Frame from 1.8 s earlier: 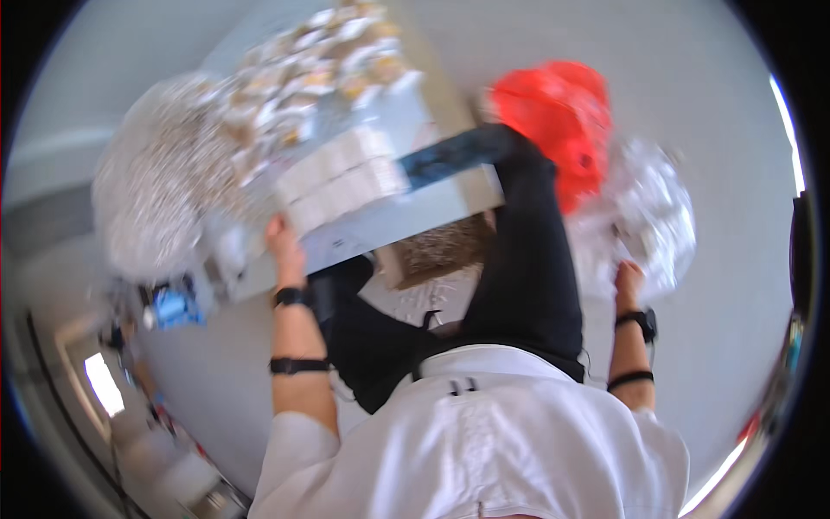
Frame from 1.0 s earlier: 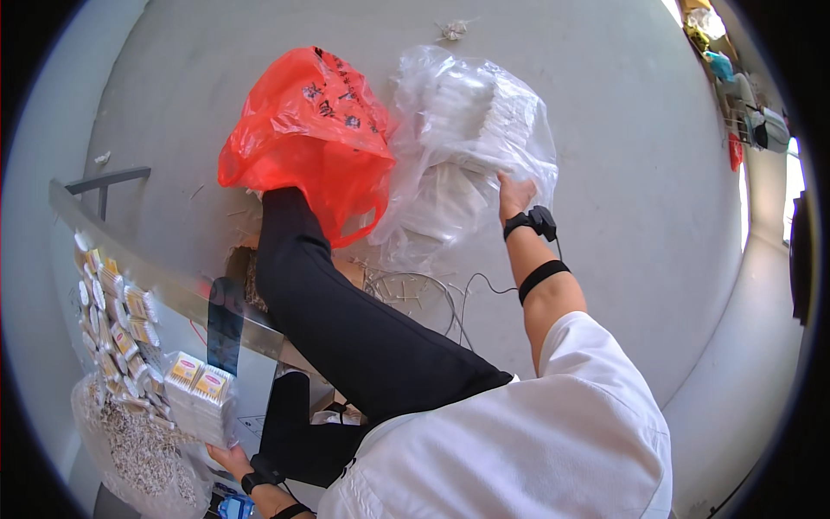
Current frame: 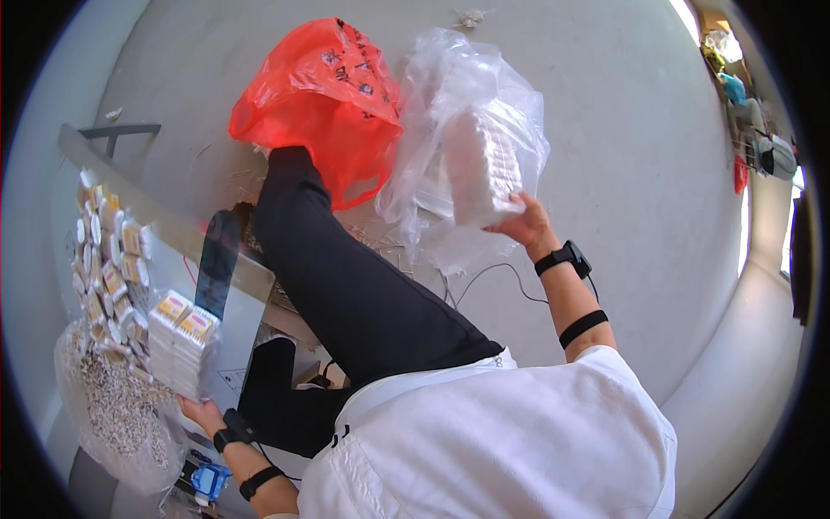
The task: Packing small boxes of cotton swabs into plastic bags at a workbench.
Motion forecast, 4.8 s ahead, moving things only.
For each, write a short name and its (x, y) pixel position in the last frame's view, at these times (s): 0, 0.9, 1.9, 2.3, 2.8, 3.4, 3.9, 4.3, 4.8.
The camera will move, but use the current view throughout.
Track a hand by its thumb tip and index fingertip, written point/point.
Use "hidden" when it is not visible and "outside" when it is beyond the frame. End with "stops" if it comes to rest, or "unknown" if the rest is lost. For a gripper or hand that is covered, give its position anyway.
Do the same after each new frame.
clear bag packed with cotton swab packs: (482, 166) (313, 371) (255, 364) (238, 343) (232, 331) (225, 345) stops
left hand: (178, 385)/(175, 377) (256, 434)/(250, 394) (212, 398)/(203, 383) (200, 383)/(197, 365) (190, 374)/(187, 364) (209, 380)/(194, 374) stops
right hand: (512, 193)/(493, 183) (274, 311)/(298, 335) (234, 347)/(222, 306) (206, 327)/(203, 298) (202, 301)/(204, 274) (227, 329)/(203, 324) (231, 344)/(206, 339) (229, 353)/(206, 347) (230, 360)/(207, 354)

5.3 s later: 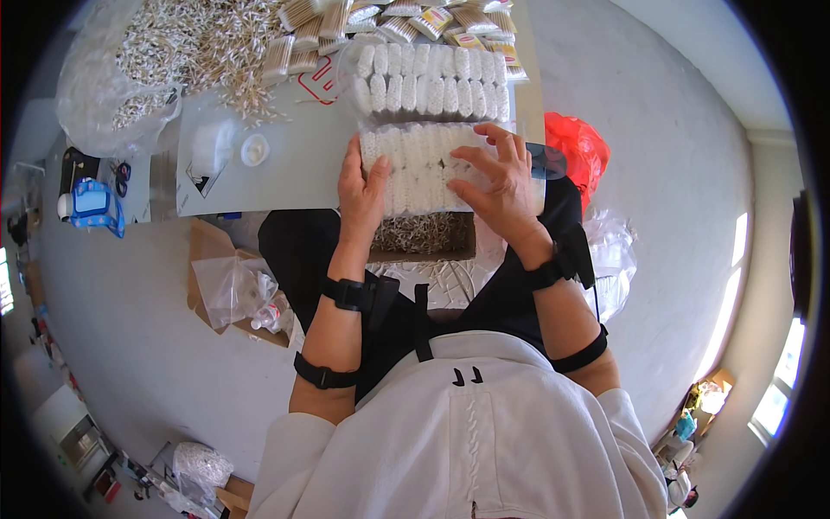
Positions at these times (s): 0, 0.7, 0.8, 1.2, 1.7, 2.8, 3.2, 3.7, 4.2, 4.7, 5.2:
left hand: (386, 156)/(363, 130) (388, 158)/(366, 133) (388, 158)/(363, 134) (390, 158)/(362, 135) (378, 156)/(362, 137) (366, 159)/(368, 165) stops
right hand: (459, 186)/(459, 158) (445, 181)/(444, 155) (443, 182)/(442, 154) (433, 184)/(431, 156) (423, 188)/(421, 157) (411, 188)/(408, 156) (410, 188)/(408, 156) (411, 188)/(408, 157) (409, 188)/(407, 156) (401, 191)/(397, 155) (398, 191)/(393, 154)

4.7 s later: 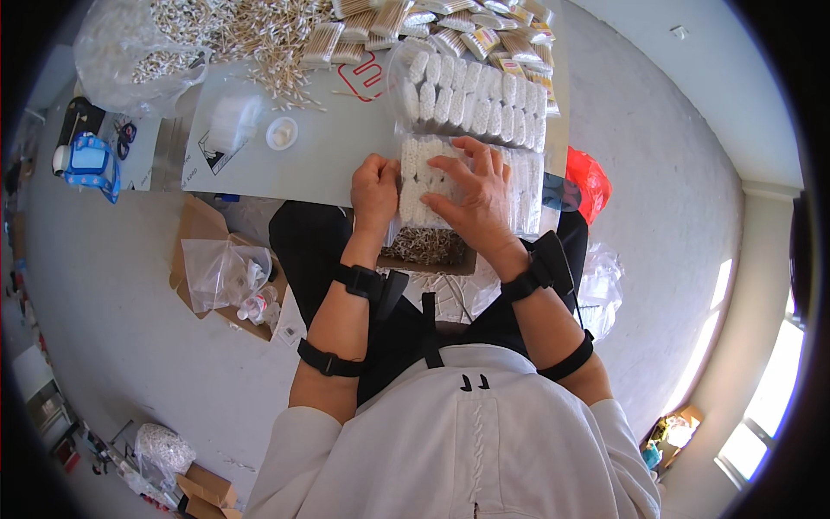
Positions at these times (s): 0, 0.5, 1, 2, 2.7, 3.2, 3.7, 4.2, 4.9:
left hand: (394, 162)/(390, 175) (393, 161)/(390, 174) (392, 161)/(388, 174) (395, 128)/(393, 113) (399, 126)/(400, 108) (381, 121)/(379, 110) (377, 119)/(382, 112) (391, 109)/(394, 119) (384, 115)/(386, 119)
right hand: (431, 201)/(435, 165) (429, 201)/(431, 164) (415, 204)/(416, 165) (550, 183)/(543, 156) (539, 156)/(532, 135) (549, 166)/(534, 145) (537, 167)/(531, 148) stops

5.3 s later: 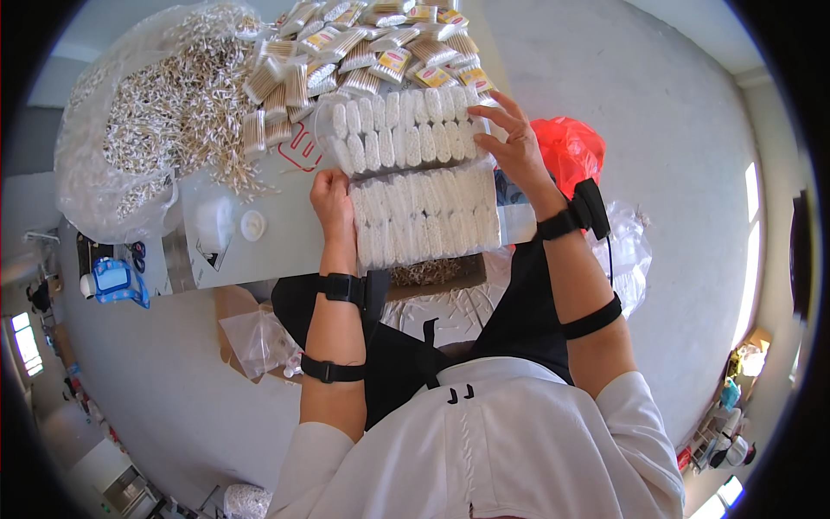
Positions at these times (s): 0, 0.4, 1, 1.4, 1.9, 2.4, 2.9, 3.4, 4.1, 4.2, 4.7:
left hand: (338, 169)/(342, 174) (339, 167)/(344, 174) (342, 169)/(347, 174) (343, 168)/(349, 175) (345, 169)/(351, 176) (346, 169)/(352, 176) (348, 167)/(341, 158) (352, 166)/(343, 148) (354, 167)/(346, 148) stops
right hand: (476, 140)/(471, 109) (468, 143)/(463, 112) (460, 138)/(451, 112) (452, 136)/(442, 112) (439, 137)/(431, 113) (424, 141)/(415, 114) (425, 140)/(414, 115) (411, 144)/(402, 118) (400, 146)/(392, 120) (395, 145)/(386, 120) (378, 148)/(369, 123)

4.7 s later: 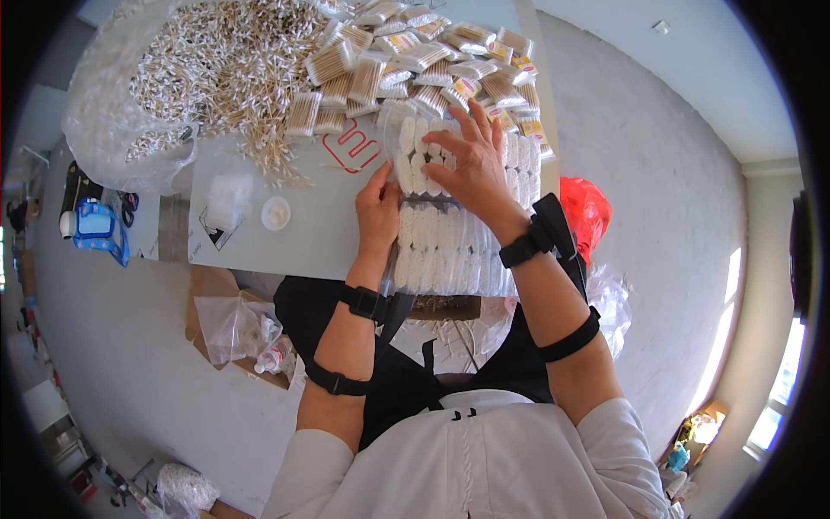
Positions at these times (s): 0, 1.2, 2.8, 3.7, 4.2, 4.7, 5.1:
left hand: (395, 182)/(392, 162) (387, 174)/(381, 155) (378, 198)/(366, 184) (445, 275)/(435, 218) (446, 288)/(476, 218) (443, 280)/(471, 215) (428, 243)/(379, 206)
right hand: (430, 168)/(429, 141) (524, 267)/(528, 242) (529, 242)/(537, 219) (487, 289)/(517, 221) (485, 295)/(493, 220) (484, 288)/(495, 219) (507, 238)/(527, 211)

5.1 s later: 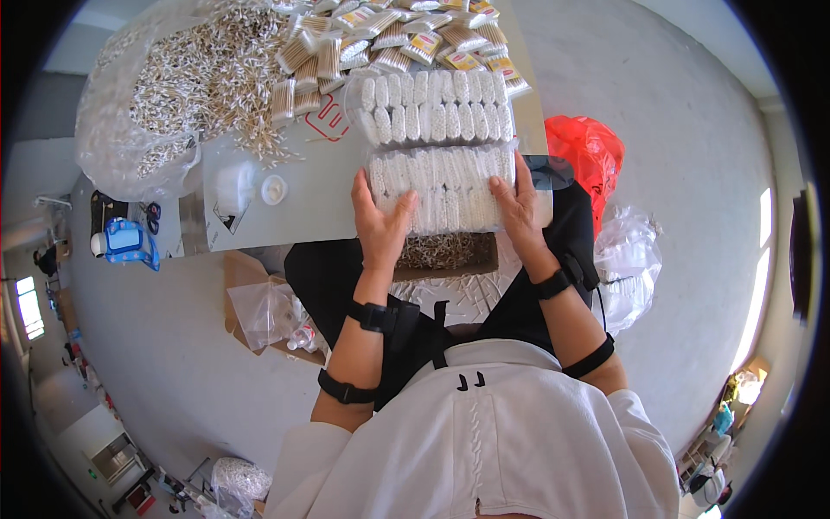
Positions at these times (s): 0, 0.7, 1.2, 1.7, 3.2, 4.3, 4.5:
left hand: (410, 193)/(361, 168) (451, 221)/(439, 170) (356, 97)/(354, 125) (358, 102)/(364, 113) (377, 187)/(353, 173) (363, 121)/(370, 124) (363, 119)/(372, 126)
right hand: (492, 177)/(513, 150) (491, 176)/(505, 151) (494, 178)/(505, 155) (507, 106)/(509, 97) (505, 183)/(511, 158) (507, 139)/(504, 122) (518, 153)/(512, 139)

